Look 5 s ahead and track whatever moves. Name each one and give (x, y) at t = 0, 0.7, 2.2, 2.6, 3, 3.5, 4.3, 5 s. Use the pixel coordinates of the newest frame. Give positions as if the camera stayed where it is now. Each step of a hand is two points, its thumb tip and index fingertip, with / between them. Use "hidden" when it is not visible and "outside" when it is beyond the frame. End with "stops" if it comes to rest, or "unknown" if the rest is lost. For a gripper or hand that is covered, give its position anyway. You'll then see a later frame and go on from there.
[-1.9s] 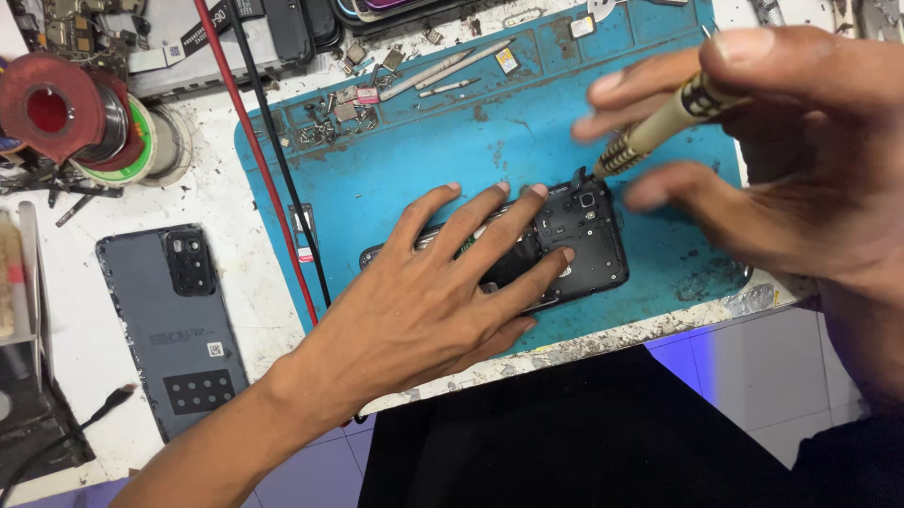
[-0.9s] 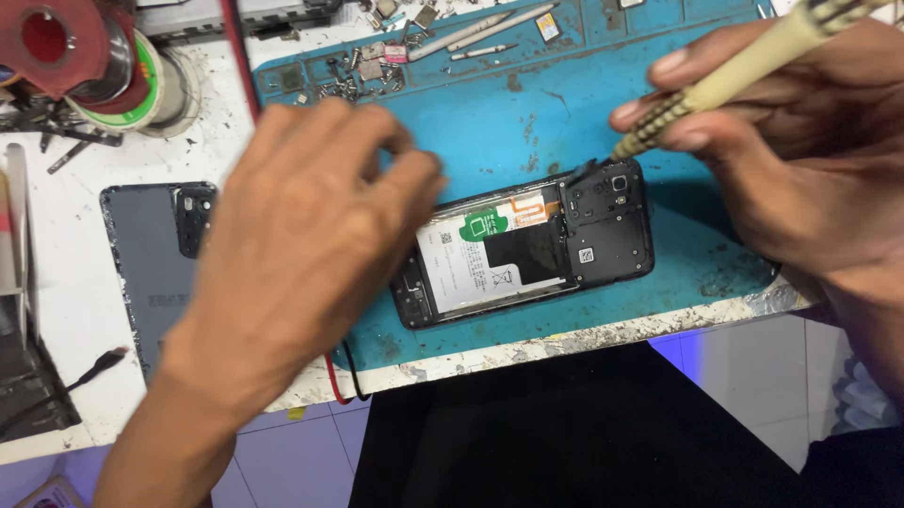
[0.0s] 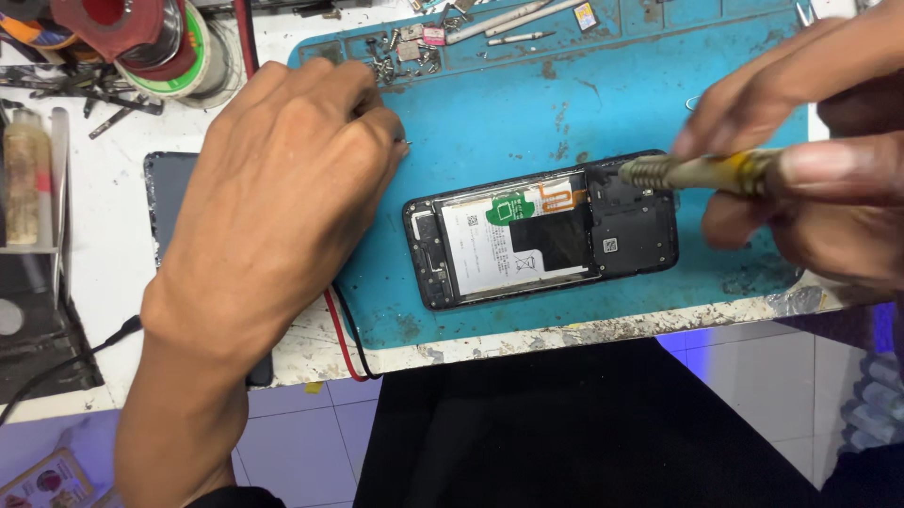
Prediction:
cream precision screwdriver with black grid grip: (702, 174) (694, 136) (684, 123) (695, 134) (687, 126) (703, 96) (848, 175) (810, 153)
left hand: (390, 154)/(369, 145) (395, 132)/(377, 110) (556, 331)/(566, 262) (559, 328)/(569, 261) (570, 325)/(567, 255) (552, 221)/(535, 191) (559, 209)/(558, 172) (577, 187)/(562, 166)
right hand: (740, 156)/(710, 138) (743, 103)/(751, 105) (711, 117)/(751, 51) (698, 149)/(764, 71) (704, 136)/(787, 41) (681, 121)/outside (779, 183)/(814, 134) (746, 159)/outside

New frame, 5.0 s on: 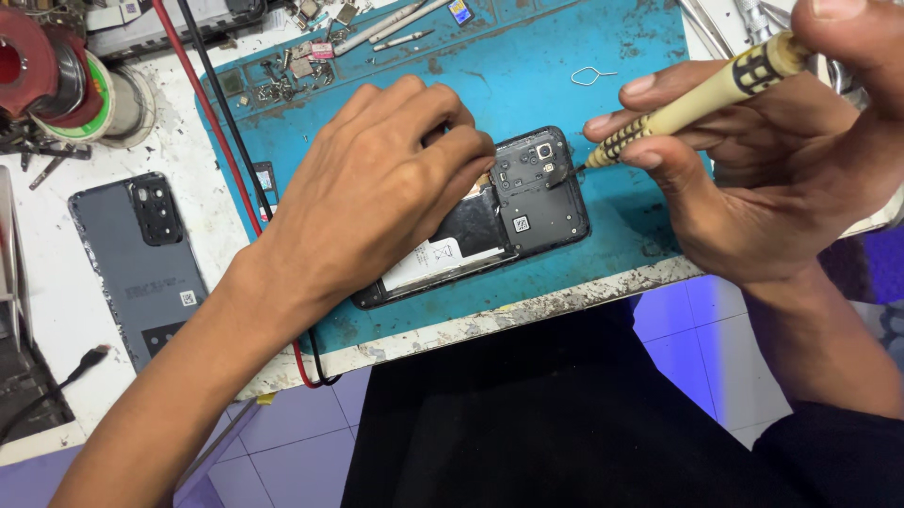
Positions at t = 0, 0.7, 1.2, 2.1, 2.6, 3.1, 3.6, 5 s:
cream precision screwdriver with black grid grip: (689, 107) (624, 167) (632, 136) (652, 135) (670, 134) (653, 133) (711, 100) (658, 139)
left hand: (490, 174)/(474, 156) (476, 156)/(452, 150) (474, 147)/(446, 146) (311, 112)/(279, 93) (248, 120)/(236, 107) (500, 262)/(506, 240) (535, 220)/(519, 185) (306, 163)/(300, 139)
right hand: (645, 123)/(772, 26) (614, 199)/(677, 135) (619, 148)/(714, 79) (634, 138)/(697, 80) (657, 139)/(702, 84) (652, 146)/(728, 62) (672, 123)/(790, 23) (680, 126)/(684, 102)

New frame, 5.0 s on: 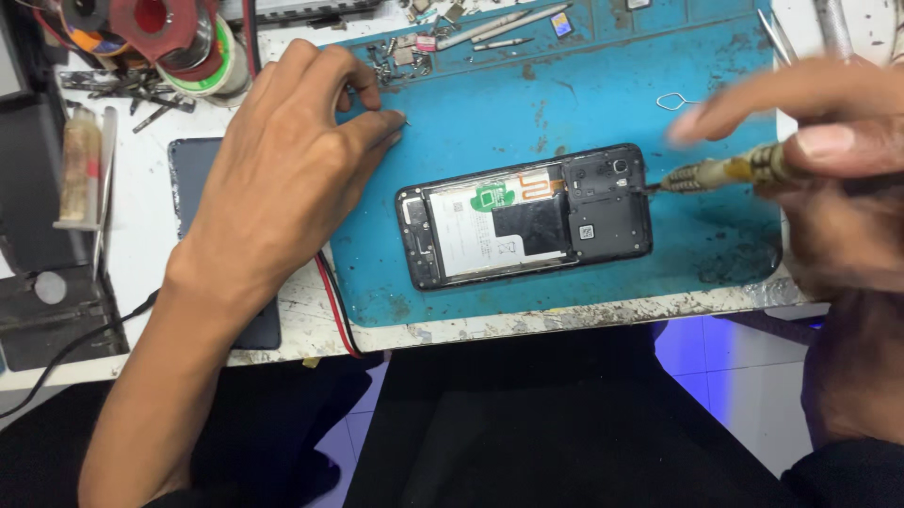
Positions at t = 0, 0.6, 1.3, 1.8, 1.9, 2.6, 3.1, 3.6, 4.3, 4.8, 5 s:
cream precision screwdriver with black grid grip: (734, 171) (738, 152) (763, 152) (779, 163) (761, 159) (835, 114) (824, 75) (789, 78) (783, 123) (762, 127) (760, 136)
left hand: (386, 146)/(385, 122) (545, 292)/(576, 239) (594, 357)/(626, 249) (597, 354)/(628, 245) (596, 352)/(627, 243) (594, 268)/(582, 239) (505, 189)/(525, 156) (386, 139)/(372, 129) (391, 109)/(373, 122) (481, 172)/(489, 152) (566, 285)/(615, 240)
right hand: (757, 161)/(770, 138) (832, 155)/(826, 115) (841, 151)/(859, 95) (844, 152)/(878, 97) (820, 179)/(867, 107) (802, 139)/outside (783, 116)/outside (744, 75)/outside (835, 127)/(786, 107) (874, 107)/(815, 101) (827, 130)/(825, 105)

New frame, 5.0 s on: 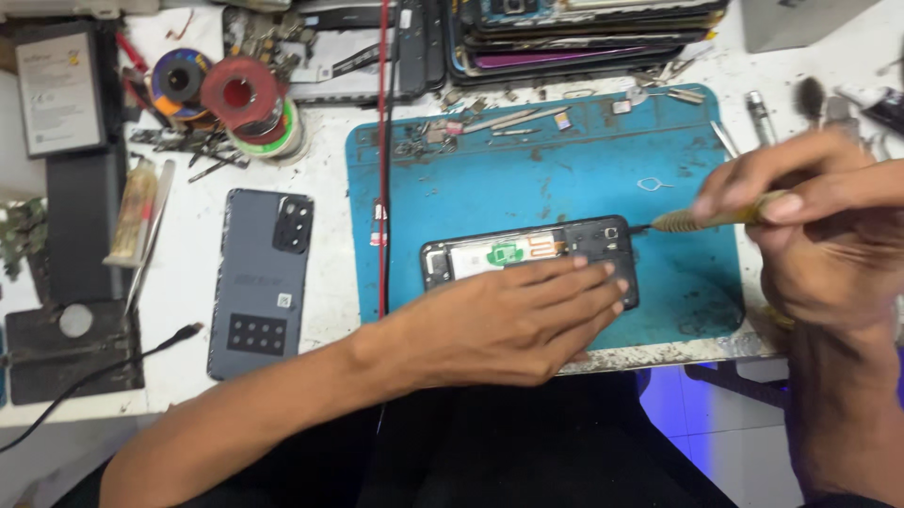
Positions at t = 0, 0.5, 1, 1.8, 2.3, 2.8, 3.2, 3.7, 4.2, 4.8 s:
cream precision screwdriver with black grid grip: (720, 216) (717, 219) (706, 193) (702, 194) (724, 194) (723, 171) (753, 172) (739, 231) (709, 297) (740, 274)
blue-grey phone back cover: (261, 284) (261, 284) (261, 284) (261, 284) (261, 284) (261, 284) (261, 284) (270, 269) (284, 350) (285, 342)
left hand: (565, 333)/(607, 295) (562, 336)/(596, 298) (591, 357)/(617, 263) (597, 343)/(623, 267) (600, 336)/(616, 262) (601, 295)/(604, 237) (598, 257)/(597, 243) (475, 233)/(473, 209) (409, 206)/(401, 183) (425, 186)/(422, 162)
right hand: (769, 214)/(766, 196) (753, 201)/(752, 187) (744, 190)/(754, 159) (751, 194)/(762, 150) (756, 188)/(792, 143) (709, 192)/(802, 122) (733, 188)/(885, 121) (714, 244)/(816, 194) (707, 300)/(770, 261) (750, 259)/(753, 234)

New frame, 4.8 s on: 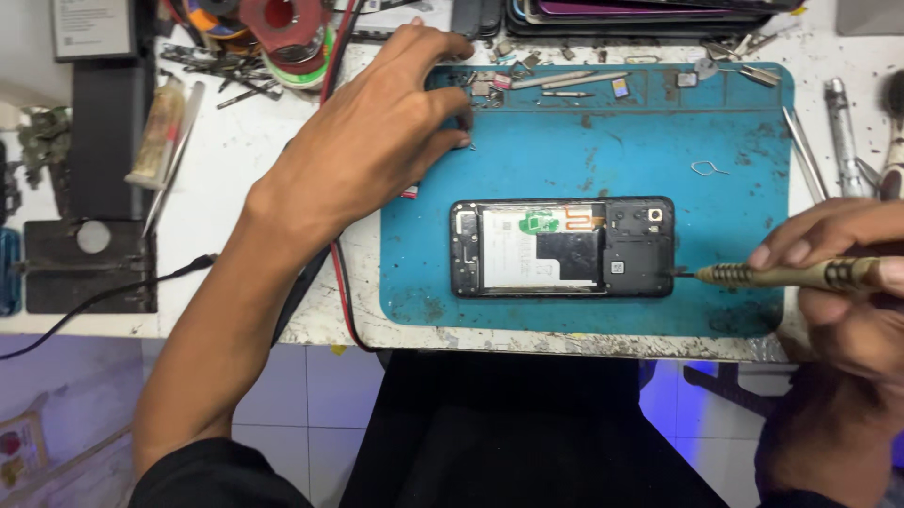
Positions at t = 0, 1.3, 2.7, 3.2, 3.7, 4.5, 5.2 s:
cream precision screwdriver with black grid grip: (784, 275) (762, 278) (764, 276) (807, 242) (840, 253) (839, 264) (812, 267)
blue-grey phone back cover: (301, 285) (280, 239) (296, 230) stops
left hand: (460, 144)/(461, 117) (291, 314)/(293, 281) (614, 313)/(586, 269) (623, 303)/(626, 261) (644, 282)/(628, 264) (603, 259)/(618, 245) (616, 301)/(593, 267)
right hand: (798, 261)/(808, 234) (749, 311)/(837, 271) (783, 286)/(830, 260) (768, 248)/outside (791, 257)/outside (787, 275)/outside (764, 283)/outside

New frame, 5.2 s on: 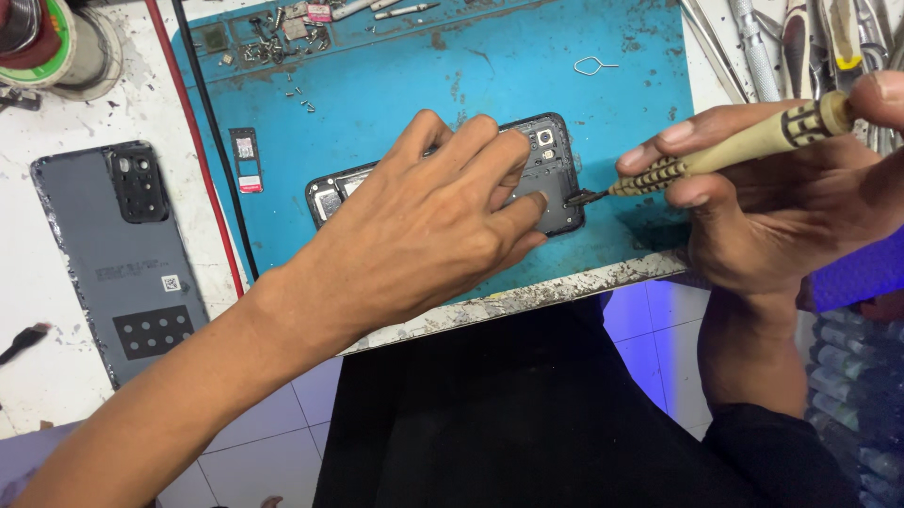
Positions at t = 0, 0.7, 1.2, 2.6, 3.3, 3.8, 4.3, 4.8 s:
cream precision screwdriver with black grid grip: (727, 152) (684, 167) (723, 124) (765, 125) (757, 129) (745, 160) (675, 239) (680, 233)
left hand: (533, 244)/(500, 212) (533, 249)/(514, 206) (537, 240)/(525, 198) (531, 184)/(520, 159) (285, 75)/(253, 44) (480, 279)/(520, 221) stops
right hand: (685, 180)/(891, 116) (708, 159)/(799, 73) (687, 141)/(837, 21) (738, 132)/(771, 115) (730, 149)/(733, 121) (677, 179)/(843, 133) (693, 244)/(752, 205) (744, 247)/(737, 259)

